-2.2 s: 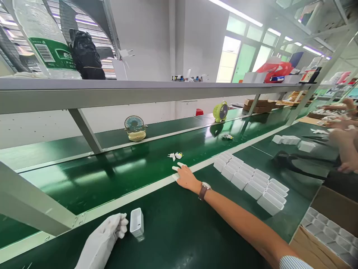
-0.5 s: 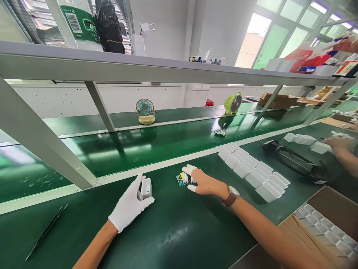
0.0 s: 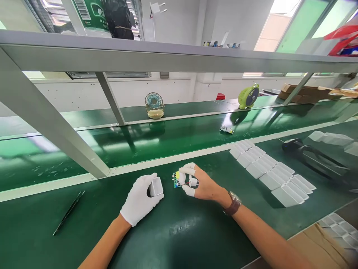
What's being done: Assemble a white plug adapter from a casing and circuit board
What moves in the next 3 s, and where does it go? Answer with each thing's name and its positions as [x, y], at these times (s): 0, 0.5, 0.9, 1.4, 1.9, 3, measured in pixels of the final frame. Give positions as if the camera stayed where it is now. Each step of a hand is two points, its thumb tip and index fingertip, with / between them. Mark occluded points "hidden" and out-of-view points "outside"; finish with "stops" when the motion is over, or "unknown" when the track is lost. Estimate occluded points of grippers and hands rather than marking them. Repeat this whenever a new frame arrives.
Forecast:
white plastic adapter casing: [156, 188] [163, 192] [162, 194] [163, 194] [163, 193] [158, 186]
circuit board with white plug cap: [180, 179] [172, 188] [169, 189] [169, 190] [169, 190] [174, 188]
left hand: [158, 193]/[155, 174] [163, 198]/[163, 178] [165, 200]/[165, 181] [165, 199]/[166, 181] [166, 199]/[167, 182] [166, 203]/[164, 180]
right hand: [187, 187]/[178, 175] [184, 195]/[174, 186] [181, 197]/[171, 188] [181, 198]/[171, 188] [182, 197]/[172, 187] [185, 197]/[181, 180]

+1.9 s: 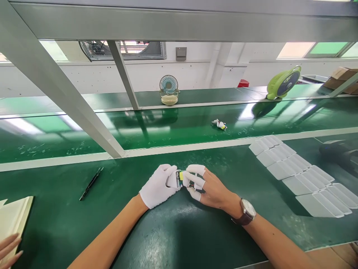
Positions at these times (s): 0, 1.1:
white plastic adapter casing: [173, 179] [169, 172]
right hand: [193, 187]/[184, 175] [197, 187]/[194, 170]

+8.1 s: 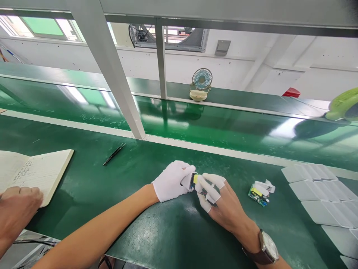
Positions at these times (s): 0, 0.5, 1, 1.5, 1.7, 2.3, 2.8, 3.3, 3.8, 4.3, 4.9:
circuit board with white plug cap: [195, 182] [194, 182] [198, 186] [192, 172] [193, 174] [190, 172] [189, 170] stops
left hand: [190, 185]/[194, 178] [188, 185]/[193, 179] [189, 188]/[191, 184] [188, 181]/[192, 174] [190, 177]/[192, 170] [193, 175]/[192, 166] [193, 176]/[192, 163] [192, 177]/[193, 163] [193, 176]/[193, 163] [190, 189]/[188, 185] [189, 186]/[193, 183]
right hand: [205, 193]/[199, 180] [203, 193]/[199, 180] [201, 193]/[199, 178] [203, 190]/[202, 176] [202, 189]/[196, 176] [201, 189]/[194, 178] [200, 187]/[194, 182] [200, 185]/[192, 177] [201, 186]/[192, 178] [201, 189]/[195, 178] [203, 191]/[193, 188]

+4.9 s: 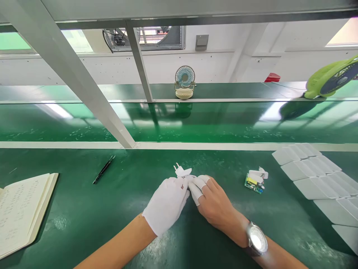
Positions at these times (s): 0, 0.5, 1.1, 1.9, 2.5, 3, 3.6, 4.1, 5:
white plastic adapter casing: [187, 183] [187, 183] [187, 184] [185, 184] [186, 182] [186, 182] [189, 181] [191, 188] [191, 190]
left hand: [185, 190]/[189, 186] [182, 190]/[183, 191] [176, 171]/[178, 173] [176, 172]/[177, 171] [183, 181]/[176, 163] [186, 177]/[181, 165] [191, 194]/[185, 169] [193, 198]/[194, 180] [193, 200]/[201, 187]
right hand: [199, 193]/[189, 191] [195, 193]/[190, 193] [192, 188]/[188, 177] [191, 189]/[183, 179] [194, 192]/[185, 185] [194, 192]/[184, 187] [196, 178]/[188, 174] [195, 180]/[185, 182] [195, 182]/[186, 177]

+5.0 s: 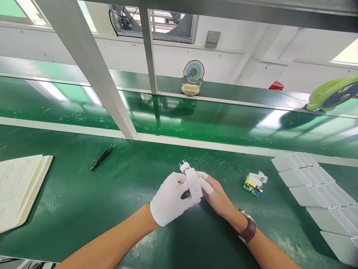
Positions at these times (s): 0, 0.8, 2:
white plastic adapter casing: [194, 185] [197, 169] [195, 186]
circuit board with white plug cap: [186, 169] [199, 158] [189, 167]
left hand: [195, 196]/[204, 184] [186, 184]/[181, 165] [192, 194]/[198, 186]
right hand: [198, 179]/[189, 173] [202, 177]/[197, 168] [200, 178]/[189, 174]

